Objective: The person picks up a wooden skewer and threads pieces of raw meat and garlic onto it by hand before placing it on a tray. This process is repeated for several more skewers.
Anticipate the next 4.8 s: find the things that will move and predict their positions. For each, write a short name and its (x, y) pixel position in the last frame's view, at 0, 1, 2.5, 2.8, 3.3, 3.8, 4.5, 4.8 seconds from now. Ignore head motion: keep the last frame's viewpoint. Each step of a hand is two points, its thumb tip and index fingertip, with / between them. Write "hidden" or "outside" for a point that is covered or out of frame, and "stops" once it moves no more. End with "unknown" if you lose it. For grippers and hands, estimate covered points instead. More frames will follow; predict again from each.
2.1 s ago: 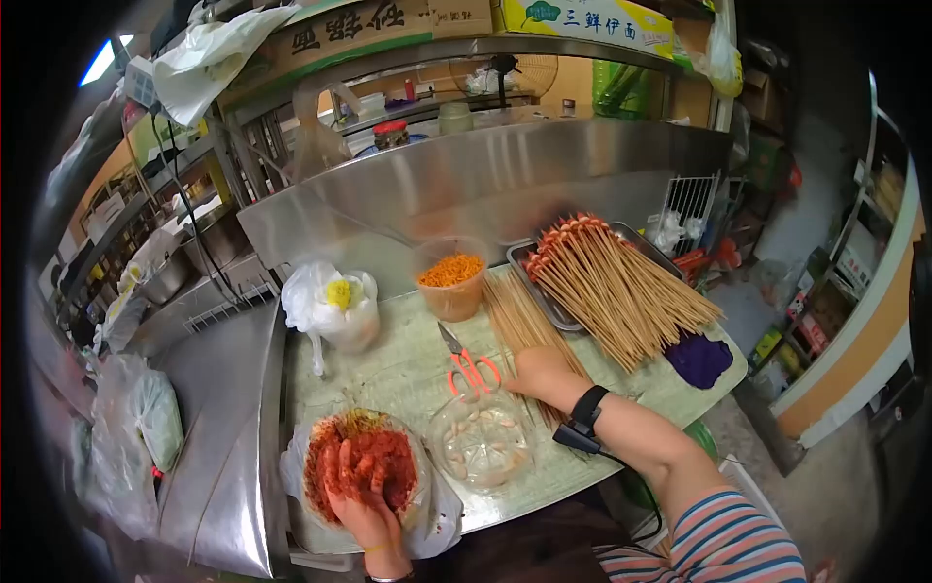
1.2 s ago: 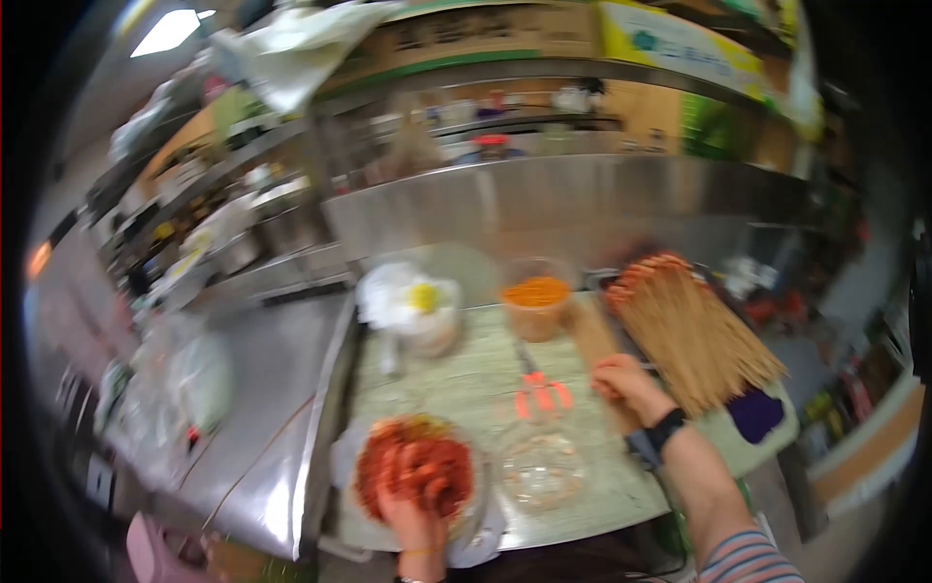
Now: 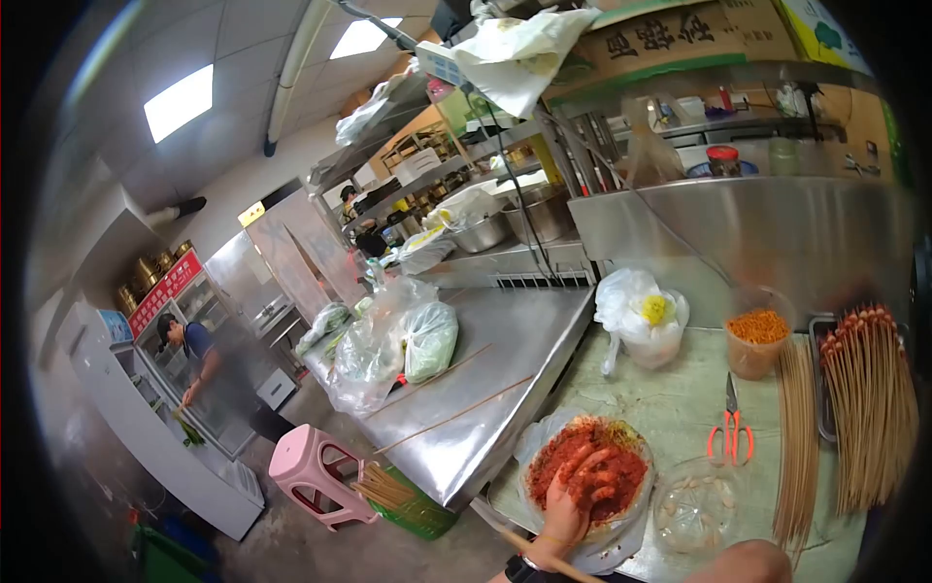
pair of wooden skewers: (550, 560) (489, 557) hidden hidden hidden (480, 568) (497, 565) (504, 566)

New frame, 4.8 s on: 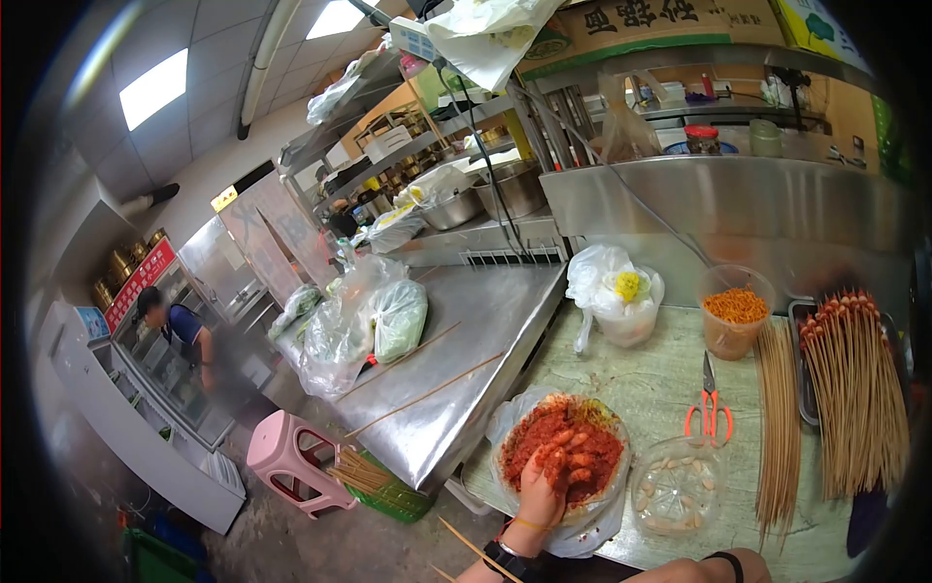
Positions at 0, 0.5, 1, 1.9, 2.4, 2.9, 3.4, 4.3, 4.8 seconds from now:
pair of wooden skewers: (478, 555) (474, 563) (472, 561) (453, 571) (485, 561) (517, 549) (568, 486) (618, 488) (633, 489)
right hand: outside outside outside outside outside outside outside/(644, 575) (721, 572)/(683, 521) (732, 561)/(692, 508)

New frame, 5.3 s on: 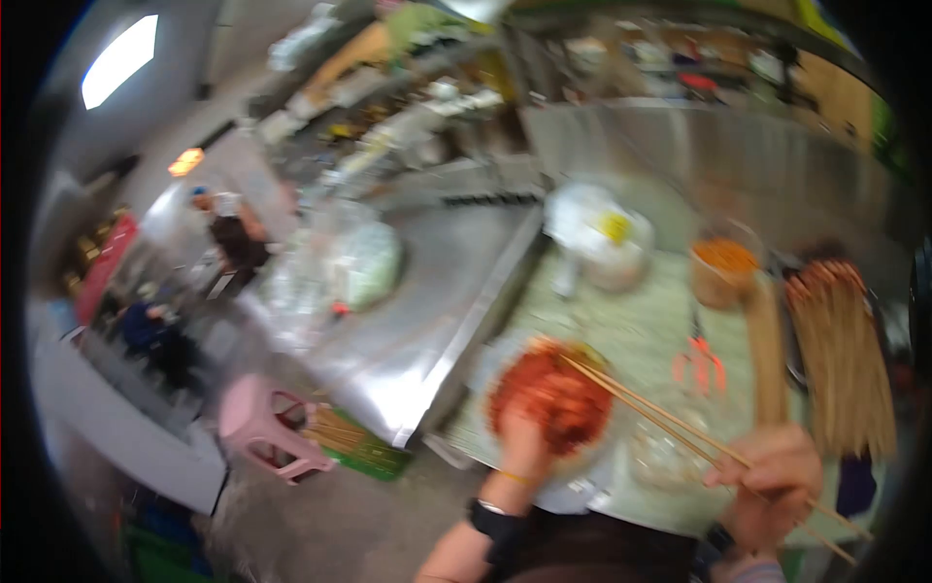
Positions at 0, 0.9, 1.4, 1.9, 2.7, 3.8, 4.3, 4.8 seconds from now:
pair of wooden skewers: (714, 452) (750, 399) (746, 405) (762, 392) (821, 457) (791, 403) (780, 418) (756, 415)
piece of red marinated meat: hidden (550, 425) (538, 427) (506, 392) (552, 407) (562, 416) stops
garlic clove: hidden hidden hidden hidden hidden (663, 432) (656, 424) (617, 426)
left hand: (549, 390)/(564, 383) (550, 433)/(555, 417) (538, 440)/(539, 429) (520, 392)/(523, 396) (568, 399)/(568, 391) (575, 411)/(580, 405) (577, 408)/(581, 407) (570, 403)/(592, 404)
right hand: (800, 503)/(752, 480) (819, 432)/(794, 436) (794, 435)/(784, 440) (844, 424)/(778, 415) (769, 417)/(750, 430) (733, 406)/(719, 430) (719, 414)/(705, 434) (750, 395)/(723, 413)

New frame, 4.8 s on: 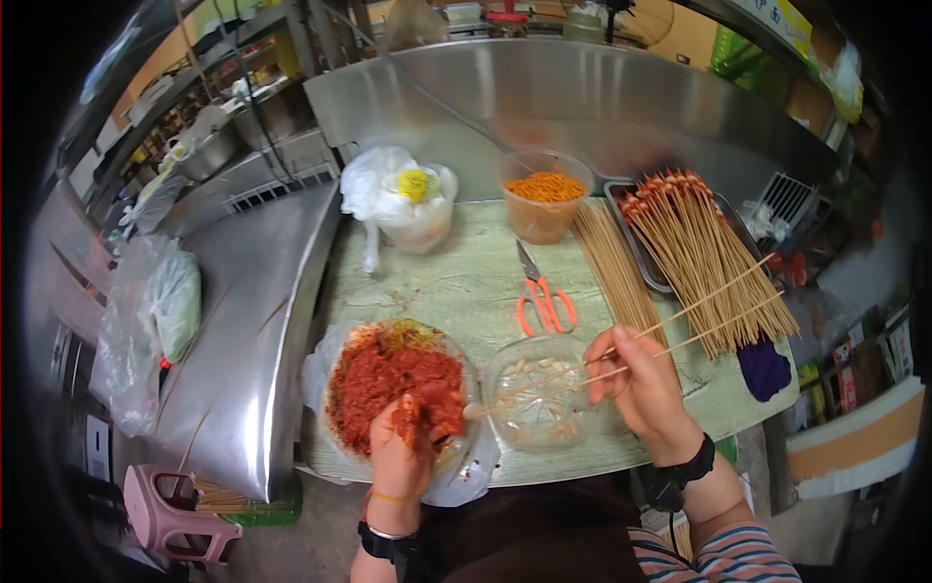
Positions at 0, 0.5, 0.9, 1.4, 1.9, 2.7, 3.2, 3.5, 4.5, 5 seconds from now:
pair of wooden skewers: (638, 348) (619, 369) (622, 383) (633, 410) (634, 426) (605, 498) (581, 524) (579, 532) (567, 513) (732, 318)
piece of red marinated meat: (409, 417) (421, 446) (416, 442) (413, 438) (401, 426) (399, 420) (397, 415) (388, 413) (402, 424) hidden
garlic clove: (473, 412) (442, 443) (432, 432) (427, 427) (409, 408) (404, 402) (401, 396) (388, 393) hidden hidden
left hand: (409, 399)/(436, 391) (423, 434)/(440, 428) (420, 434)/(429, 420) (417, 428)/(424, 413) (393, 417)/(398, 401) (389, 413)/(390, 396) (387, 408)/(387, 395) (379, 402)/(373, 387) (354, 403)/(368, 364) (355, 410)/(366, 373)
right hand: (623, 330)/(596, 357) (592, 351)/(566, 379) (599, 362)/(569, 387) (598, 390)/(561, 410) (591, 406)/(553, 425) (523, 475)/(506, 468) (489, 485)/(475, 475) (484, 488)/(471, 473) (465, 464)/(455, 452) (714, 294)/(696, 276)

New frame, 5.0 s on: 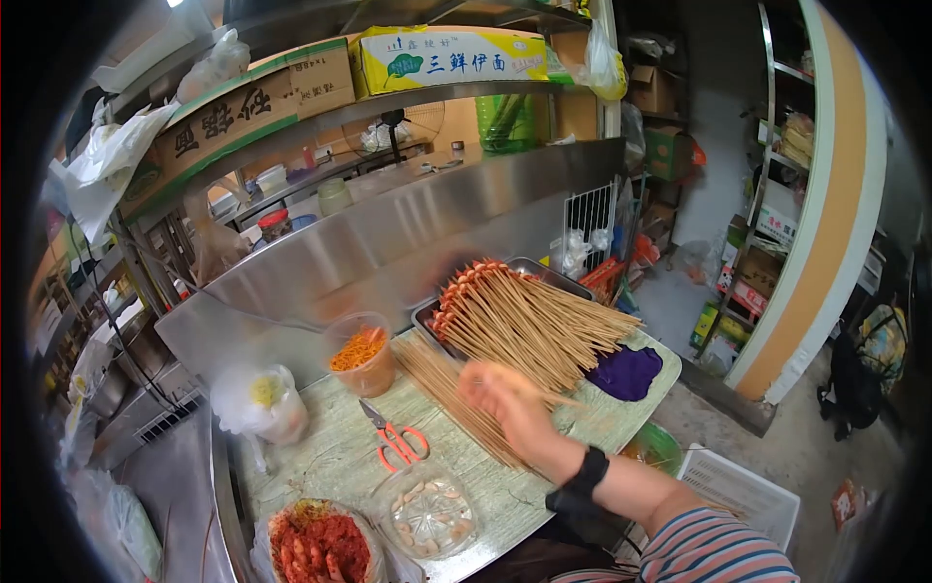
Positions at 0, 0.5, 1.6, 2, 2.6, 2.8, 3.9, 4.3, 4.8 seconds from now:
pair of wooden skewers: hidden hidden hidden (453, 355) (577, 372) (509, 421) (483, 466) (493, 472) (504, 478)
left hand: (291, 574)/(287, 547) (344, 532)/(327, 515) (498, 429)/(492, 399) (517, 415)/(513, 385) (317, 541)/(307, 520) (278, 570)/(269, 556) (301, 571)/(296, 567) (296, 568)/(299, 564) (295, 565)/(300, 552)
right hand: (486, 379)/(468, 373) (497, 316)/(482, 319) (482, 414)/(481, 416) (476, 405)/(472, 411) (485, 399)/(470, 409) (484, 410)/(463, 429) (461, 455)/(452, 476) (456, 470)/(450, 489) (457, 480)/(450, 497)

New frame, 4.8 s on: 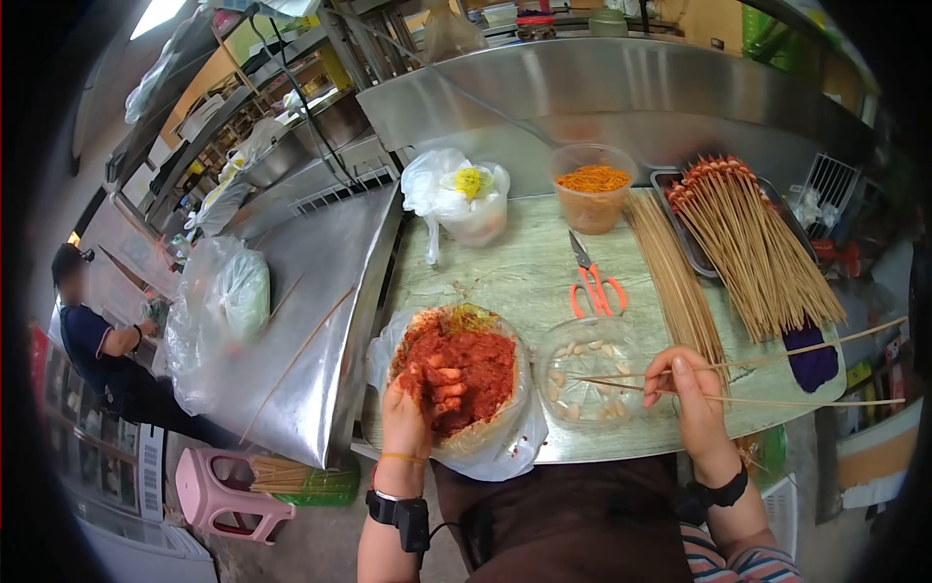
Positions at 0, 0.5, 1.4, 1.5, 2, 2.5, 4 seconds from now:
pair of wooden skewers: (721, 383) (735, 377) (726, 329) (712, 327) (704, 318) (646, 340) (653, 475)
piece of red marinated meat: (414, 380) (424, 384) (463, 378) (465, 378) (464, 380) (471, 414) (461, 403)
garlic clove: hidden hidden (590, 393) (588, 391) (552, 361) (491, 404) (466, 383)
left hand: (425, 373)/(438, 360) (434, 371)/(446, 366) (475, 365)/(482, 361) (476, 366)/(483, 361) (471, 367)/(490, 361) (470, 399)/(498, 390) (455, 390)/(459, 377)
right hand: (678, 358)/(654, 373) (678, 350)/(657, 366) (634, 357)/(632, 381) (620, 365)/(624, 383) (672, 301)/(648, 334) (625, 318)/(600, 347) (573, 449)/(565, 440)

